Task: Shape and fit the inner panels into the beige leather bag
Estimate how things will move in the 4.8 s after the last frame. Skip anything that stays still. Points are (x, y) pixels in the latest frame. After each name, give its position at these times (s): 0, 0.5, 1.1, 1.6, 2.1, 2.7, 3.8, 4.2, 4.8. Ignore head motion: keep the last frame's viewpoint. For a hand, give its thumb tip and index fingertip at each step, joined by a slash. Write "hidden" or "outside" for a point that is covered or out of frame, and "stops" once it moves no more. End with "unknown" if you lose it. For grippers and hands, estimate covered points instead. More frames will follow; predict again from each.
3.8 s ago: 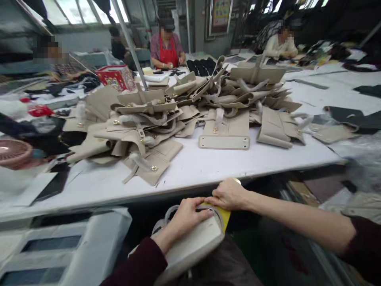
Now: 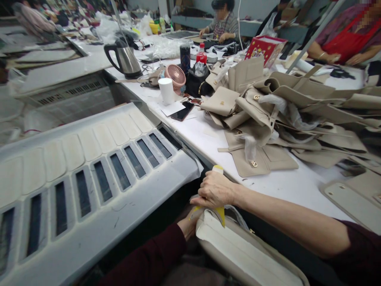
beige leather bag: hidden hidden (250, 259) (256, 262) (257, 270) (257, 273) hidden hidden (253, 264)
yellow scraper tool with white handle: (213, 203) (209, 201) (209, 202) (211, 203) (221, 220) (233, 230) (196, 276) (195, 258) (197, 264)
right hand: (192, 203)/(206, 198) (190, 208)/(203, 200) (192, 204)/(203, 200) (194, 202)/(206, 201) (202, 205)/(215, 212) (216, 210)/(228, 220) (192, 265)/(180, 254) (195, 245)/(183, 235) (197, 246)/(178, 252)

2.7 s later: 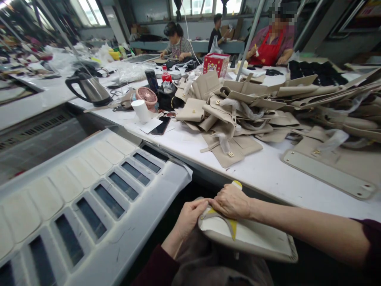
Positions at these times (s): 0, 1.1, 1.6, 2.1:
yellow scraper tool with white handle: (227, 213) (206, 262) (202, 249) (204, 252)
right hand: (210, 201)/(222, 207) (199, 251)/(189, 252) (198, 237)/(187, 235) (200, 235)/(186, 250)

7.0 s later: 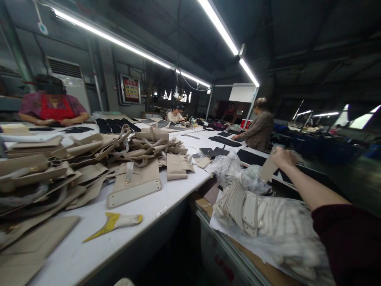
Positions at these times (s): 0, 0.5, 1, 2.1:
beige base panel with metal studs: (270, 167) outside outside outside
right hand: (268, 153)/(272, 153) (166, 236)/(166, 227) outside outside

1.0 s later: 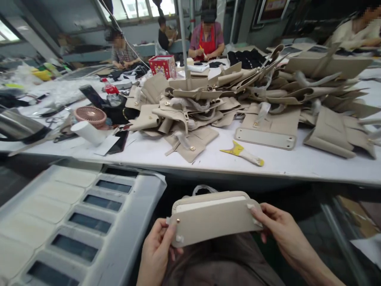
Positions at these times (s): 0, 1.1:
beige base panel with metal studs: (217, 222) (215, 208)
left hand: (176, 223)/(174, 229) (177, 204)/(174, 213)
right hand: (251, 208)/(251, 218) (246, 195)/(253, 207)

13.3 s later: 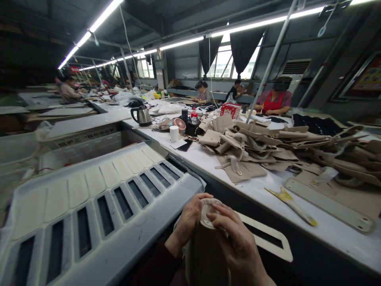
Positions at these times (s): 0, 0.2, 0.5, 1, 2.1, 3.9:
beige leather bag: (199, 246) (209, 226) (211, 240) (213, 243) (202, 254) (193, 253)
beige base panel with metal studs: (210, 248) (210, 260) (211, 266) (214, 280) (214, 252) (203, 267)
left hand: (201, 201)/(211, 199) (211, 212)/(209, 198) (211, 212)/(209, 199) (213, 211)/(213, 199) (218, 215)/(216, 199) unknown
right hand: (218, 228)/(212, 229) (222, 253)/(214, 255) unknown

